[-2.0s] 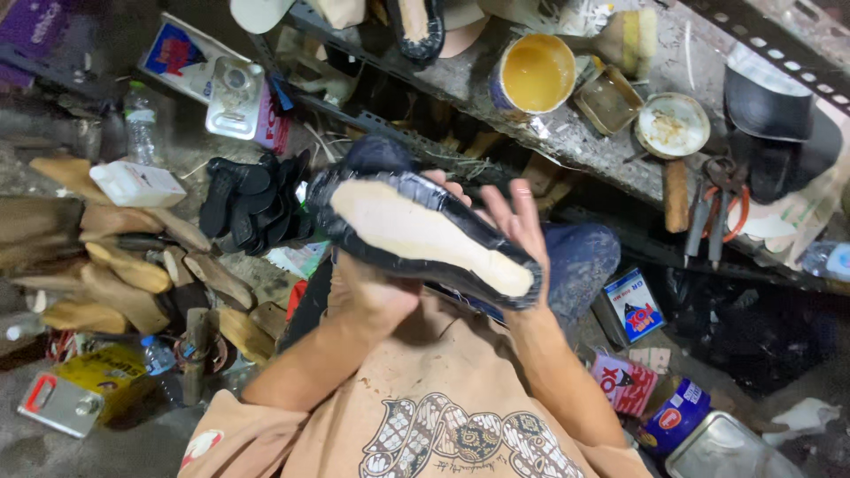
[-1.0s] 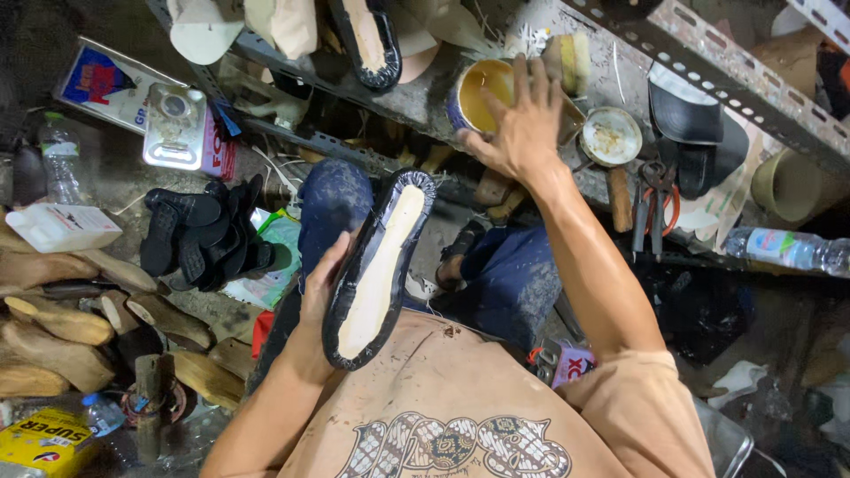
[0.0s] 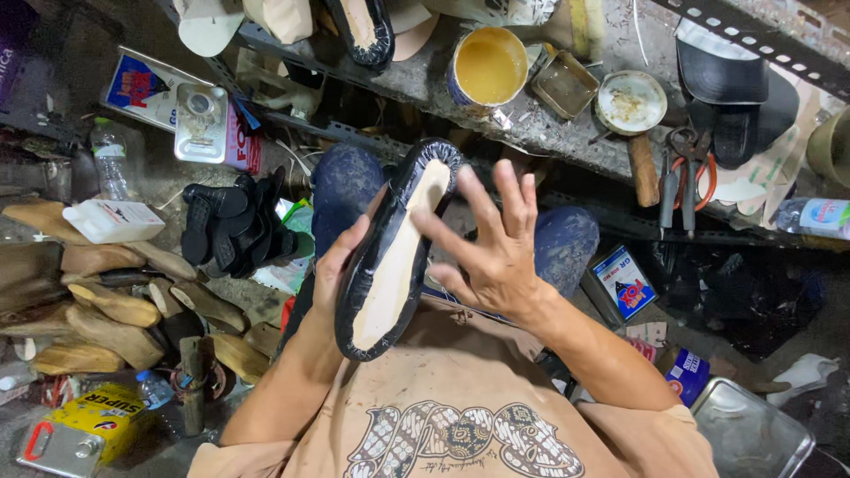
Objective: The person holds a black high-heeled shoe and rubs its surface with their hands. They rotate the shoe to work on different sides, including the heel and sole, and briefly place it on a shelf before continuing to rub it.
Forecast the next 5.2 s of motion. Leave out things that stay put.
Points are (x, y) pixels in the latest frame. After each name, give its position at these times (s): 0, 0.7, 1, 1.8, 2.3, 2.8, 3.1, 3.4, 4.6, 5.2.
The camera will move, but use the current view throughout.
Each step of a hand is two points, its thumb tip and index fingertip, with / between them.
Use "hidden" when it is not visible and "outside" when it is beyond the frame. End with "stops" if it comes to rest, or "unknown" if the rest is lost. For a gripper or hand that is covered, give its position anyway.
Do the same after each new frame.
black shoe on a wooden last: (397, 250) (377, 222) (365, 220) (382, 216) (395, 221) (390, 219) (395, 214) (393, 234) (368, 225) (383, 245)
left hand: (363, 219)/(395, 191) (348, 197)/(392, 206) (337, 195)/(381, 193) (353, 191)/(393, 190) (362, 195)/(400, 174) (360, 194)/(387, 169) (356, 201)/(373, 165) (356, 222)/(375, 174) (342, 209)/(375, 194) (348, 227)/(381, 187)
right hand: (429, 284)/(416, 227) (449, 229)/(424, 198) (474, 136)/(487, 63) (404, 296)/(377, 255) (422, 279)/(399, 217) (403, 316)/(365, 272) (409, 306)/(373, 247) (415, 284)/(381, 212) (500, 149)/(513, 124) (433, 223)/(413, 173)

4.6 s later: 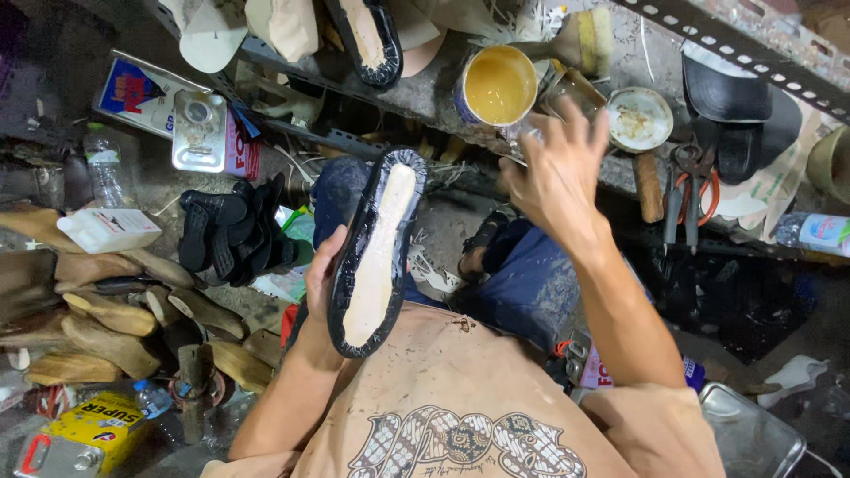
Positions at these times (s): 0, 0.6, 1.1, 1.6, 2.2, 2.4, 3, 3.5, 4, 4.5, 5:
black shoe on a wooden last: (377, 252) (393, 275) (389, 268) (369, 232) (363, 224) (370, 223) (403, 269) (403, 258) (450, 280) (663, 231) outside
left hand: (352, 236)/(384, 220) (360, 260)/(392, 217) (351, 263)/(401, 238) (334, 231)/(376, 206) (328, 221)/(348, 220) (322, 225)/(356, 225) (370, 264)/(399, 224) (371, 244)/(409, 220) (427, 250)/(497, 261) (626, 202)/(658, 206) outside
right hand: (508, 172)/(522, 149) (449, 262)/(428, 212) (446, 322)/(413, 274) (416, 361)/(395, 320) (417, 368)/(402, 319) (408, 374)/(397, 314) (435, 276)/(416, 207) (423, 375)/(387, 334) (548, 235)/(552, 207) (672, 345)/(765, 351) outside

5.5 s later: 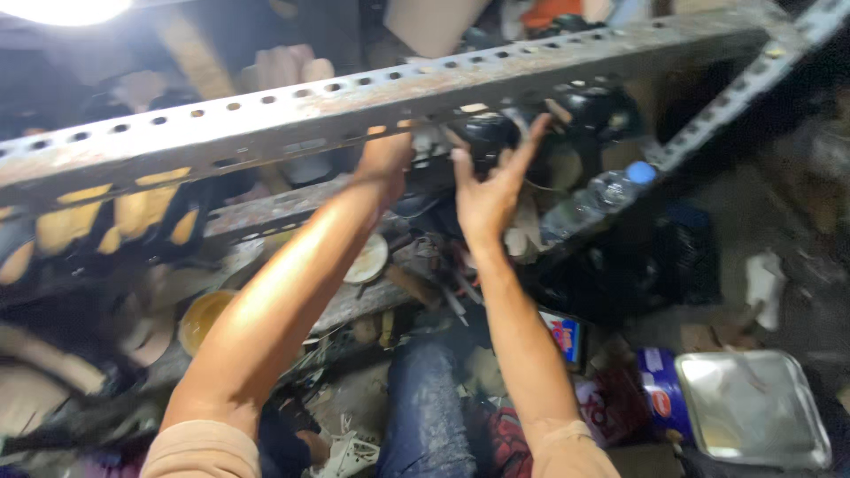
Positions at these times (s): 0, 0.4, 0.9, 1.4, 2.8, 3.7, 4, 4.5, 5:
black shoe on a wooden last: (159, 212) (165, 199) (187, 255) outside outside outside outside outside outside
left hand: (415, 117)/(424, 133) (214, 226)/(209, 230) (136, 279)/(162, 278) outside outside outside outside outside outside
right hand: (458, 161)/(546, 121) (489, 227)/(561, 206) (391, 390)/(432, 346) (236, 384)/(222, 338) outside outside outside outside outside

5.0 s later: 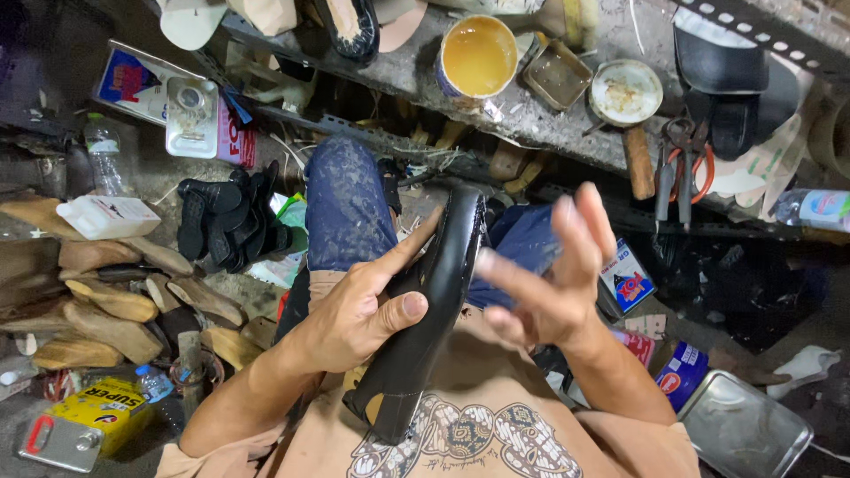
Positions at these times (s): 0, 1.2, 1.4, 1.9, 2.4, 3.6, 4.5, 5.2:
black shoe on a wooden last: (422, 313) (410, 309) (413, 312) (413, 314) (410, 312) (388, 262) (349, 258) (392, 321)
left hand: (421, 306)/(440, 216) (409, 291)/(426, 217) (413, 298)/(430, 217) (411, 309)/(432, 220) (406, 309)/(426, 220) (360, 225)/(373, 178) (311, 217)/(333, 182) (384, 276)/(392, 218)
right hand: (497, 320)/(484, 264) (459, 369)/(438, 335) (471, 341)/(459, 286) (494, 294)/(469, 239) (495, 304)/(460, 251) (424, 257)/(445, 194) (473, 106)/(493, 50) (431, 406)/(416, 366)

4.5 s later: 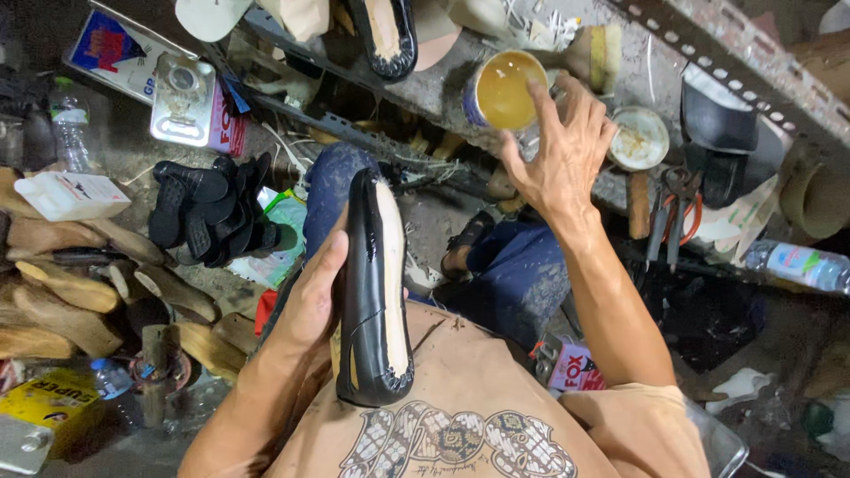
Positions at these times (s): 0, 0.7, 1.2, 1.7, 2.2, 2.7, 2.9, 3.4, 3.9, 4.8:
black shoe on a wooden last: (373, 285) (424, 361) (432, 371) (429, 367) (428, 364) (432, 366) (432, 366) (429, 370) (424, 372) (419, 359)
left hand: (342, 243)/(359, 203) (423, 317)/(428, 253) (437, 338)/(431, 268) (436, 335)/(429, 262) (434, 334)/(428, 262) (438, 337)/(431, 263) (436, 338)/(430, 261) (434, 343)/(431, 265) (430, 345)/(428, 267) (422, 337)/(428, 259)
right hand: (505, 139)/(533, 88) (454, 445)/(442, 406) (475, 477)/(455, 424) (486, 456)/(463, 389) (484, 452)/(455, 399) (494, 410)/(467, 363) (489, 438)/(459, 390) (493, 412)/(468, 360) (495, 386)/(474, 331) (498, 341)/(469, 296)

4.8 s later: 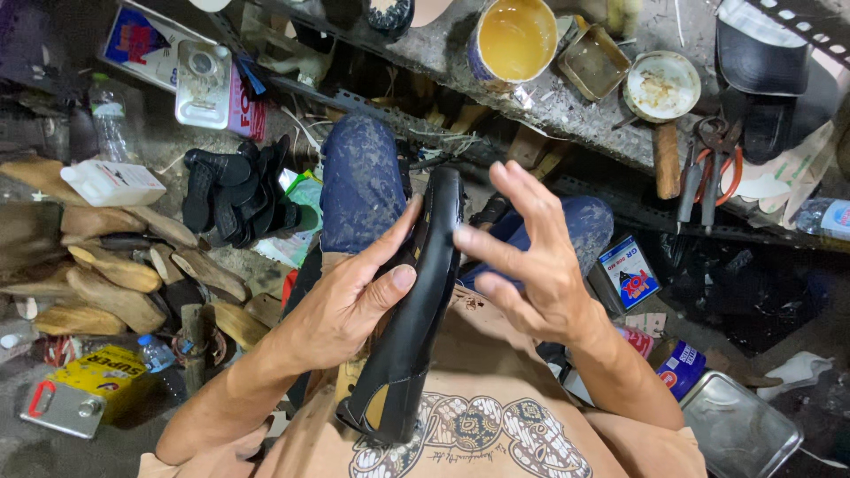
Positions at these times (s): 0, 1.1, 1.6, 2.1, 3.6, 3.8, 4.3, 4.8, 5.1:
black shoe on a wooden last: (408, 305) (407, 306) (405, 253) (385, 239) (462, 287) (471, 284) (466, 284) (465, 291) (462, 281)
left hand: (407, 279)/(419, 208) (409, 295)/(428, 214) (385, 220)/(398, 156) (354, 207)/(371, 171) (463, 262)/(458, 201) (479, 260)/(473, 200) (475, 265)/(471, 200) (476, 274)/(476, 209) (462, 254)/(461, 192)
right hand: (489, 286)/(460, 242) (513, 225)/(548, 152) (449, 261)/(480, 196) (492, 113)/(515, 51) (517, 398)/(491, 357) (529, 384)/(495, 346) (537, 373)/(519, 322) (519, 357)/(539, 345) (500, 294)/(555, 227)

